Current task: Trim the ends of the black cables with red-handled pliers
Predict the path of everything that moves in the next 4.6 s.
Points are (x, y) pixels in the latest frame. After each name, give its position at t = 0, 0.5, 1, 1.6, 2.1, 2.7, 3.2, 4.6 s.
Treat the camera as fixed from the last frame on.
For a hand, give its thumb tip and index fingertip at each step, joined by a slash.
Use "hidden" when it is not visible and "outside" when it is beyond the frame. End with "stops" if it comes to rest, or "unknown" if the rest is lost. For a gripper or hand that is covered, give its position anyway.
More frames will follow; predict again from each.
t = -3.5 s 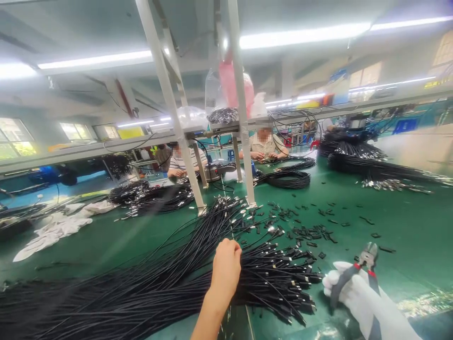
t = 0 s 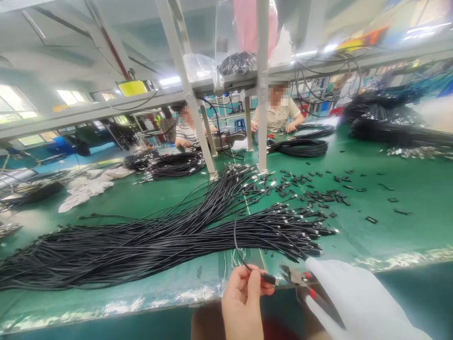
red-handled cutting pliers: (304, 286) (294, 288) (294, 290) (292, 290) (291, 285) (293, 286) (292, 290) (287, 292)
short black cable with connector: (244, 263) (243, 266) (242, 266) (242, 267) (240, 265) (239, 264) (239, 267) (246, 276)
left hand: (257, 267)/(259, 272) (258, 272)/(260, 276) (258, 273)/(258, 278) (262, 277)/(261, 279) (260, 275)/(259, 275) (260, 273)/(257, 274) (261, 278)/(258, 277) (259, 295)/(260, 285)
right hand: (315, 282)/(306, 261) (314, 294)/(303, 263) (314, 294)/(306, 274) (308, 290)/(299, 265) (308, 286)/(298, 262) (304, 284)/(307, 281) (307, 294)/(312, 293) (307, 283)/(290, 260)

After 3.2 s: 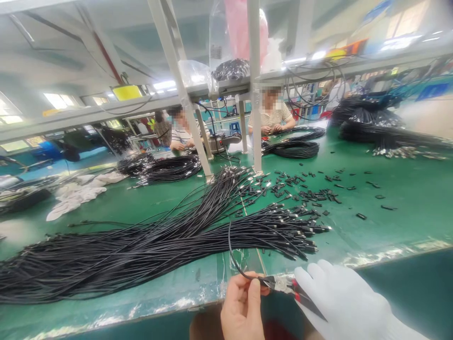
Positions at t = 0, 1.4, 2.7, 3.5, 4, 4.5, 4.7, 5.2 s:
red-handled cutting pliers: (290, 286) (284, 289) (288, 295) (284, 292) (281, 291) (288, 279) (285, 284) (283, 287)
short black cable with connector: (238, 267) (245, 275) (250, 276) (249, 279) (248, 280) (233, 270) stops
left hand: (259, 276)/(256, 276) (258, 292)/(258, 284) (264, 294)/(264, 294) (264, 293)/(263, 297) (261, 293)/(261, 295) (248, 280)/(248, 282) (252, 280)/(251, 281) (253, 277)/(251, 281)
right hand: (303, 289)/(308, 288) (304, 279)/(287, 258) (305, 277)/(286, 255) (307, 269)/(298, 267) (302, 265)/(303, 279) (301, 275)/(308, 278) (300, 283)/(293, 263) (298, 288)/(294, 263)

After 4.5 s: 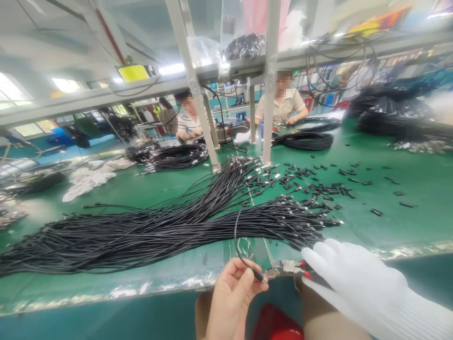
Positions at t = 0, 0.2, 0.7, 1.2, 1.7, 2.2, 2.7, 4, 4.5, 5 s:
red-handled cutting pliers: (294, 268) (292, 272) (291, 275) (287, 281) (285, 275) (285, 271) (290, 275) (278, 260) (278, 261) (296, 272)
short black cable with connector: (241, 256) (242, 256) (242, 255) (243, 256) (237, 251) (235, 247) (242, 253) (233, 255) (232, 257) (242, 252)
left hand: (257, 266)/(255, 269) (261, 267)/(258, 268) (262, 264)/(259, 268) (256, 262)/(254, 266) (255, 259)/(252, 263) (255, 257)/(252, 265) (265, 269)/(262, 269) (249, 257)/(254, 250) (253, 263)/(256, 253) (254, 259)/(259, 267)
right hand: (308, 265)/(316, 268) (307, 273)/(301, 254) (307, 277)/(304, 253) (299, 281)/(305, 279) (295, 273)/(300, 273) (296, 261)/(303, 273) (304, 272)/(310, 280) (307, 258)/(298, 262) (298, 258)/(299, 265) (312, 267)/(303, 260)

